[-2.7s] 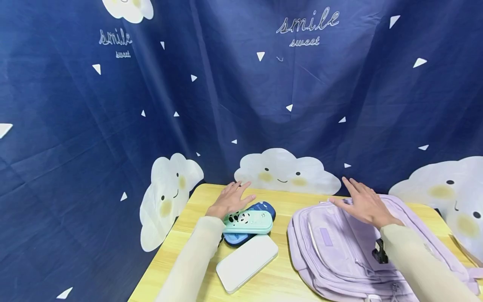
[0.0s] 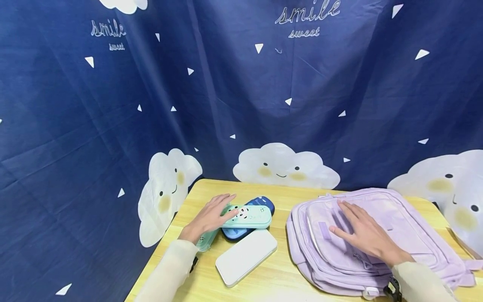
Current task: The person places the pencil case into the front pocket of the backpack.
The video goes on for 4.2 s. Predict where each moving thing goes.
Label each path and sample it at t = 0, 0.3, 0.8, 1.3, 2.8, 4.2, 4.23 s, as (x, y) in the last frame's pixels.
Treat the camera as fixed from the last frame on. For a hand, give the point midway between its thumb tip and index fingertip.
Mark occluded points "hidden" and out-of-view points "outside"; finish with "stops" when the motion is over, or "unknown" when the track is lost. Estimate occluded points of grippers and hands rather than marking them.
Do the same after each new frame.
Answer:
left hand: (235, 204) (234, 206) (231, 209) (230, 212) (229, 215) unknown
right hand: (335, 216) (333, 220) (328, 228) (326, 237) (318, 246) stops

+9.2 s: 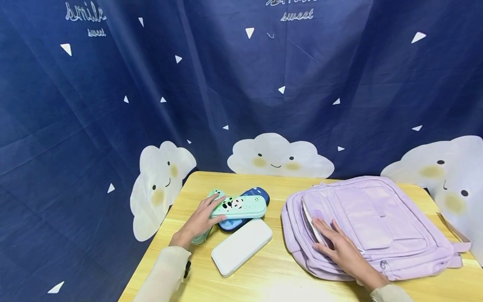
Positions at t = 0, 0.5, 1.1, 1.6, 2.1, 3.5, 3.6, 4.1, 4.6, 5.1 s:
right hand: (313, 234) (325, 224) (342, 216) (359, 210) (373, 209) (370, 210) (367, 209) (357, 211) stops

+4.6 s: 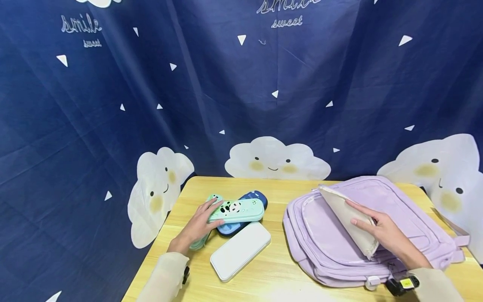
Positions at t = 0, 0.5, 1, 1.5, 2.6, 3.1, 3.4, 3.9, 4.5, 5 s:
mint green panda pencil case: (236, 211) (236, 211) (235, 210) (235, 210) (256, 211) (278, 216) (294, 219) (320, 225) (337, 231) (344, 232)
left hand: (222, 212) (220, 213) (218, 216) (217, 217) (240, 218) (262, 222) (278, 224) (302, 229) (323, 235) (333, 236)
right hand: (350, 211) (350, 211) (359, 204) (365, 199) (366, 197) (367, 194) (368, 193) (368, 192) (363, 192) (362, 193)

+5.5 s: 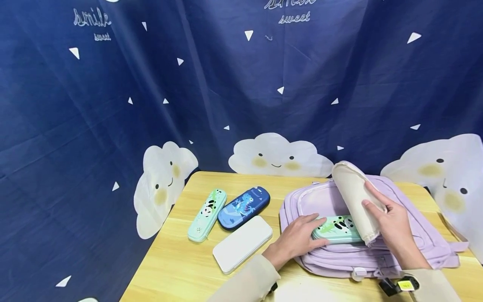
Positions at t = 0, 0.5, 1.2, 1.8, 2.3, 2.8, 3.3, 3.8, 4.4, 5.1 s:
left hand: (328, 231) (318, 229) (330, 229) (340, 228) (342, 228) (338, 227) (318, 225) (294, 225) (278, 227) (255, 233)

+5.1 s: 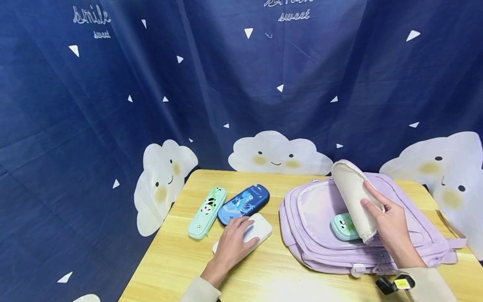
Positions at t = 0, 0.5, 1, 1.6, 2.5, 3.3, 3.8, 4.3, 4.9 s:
white pencil case: (244, 239) (244, 239) (244, 239) (243, 240) (245, 239) (255, 229) (259, 222) (265, 215) (282, 210)
left hand: (255, 231) (243, 235) (239, 243) (237, 249) (238, 247) (247, 236) (250, 230) (255, 223) (274, 216)

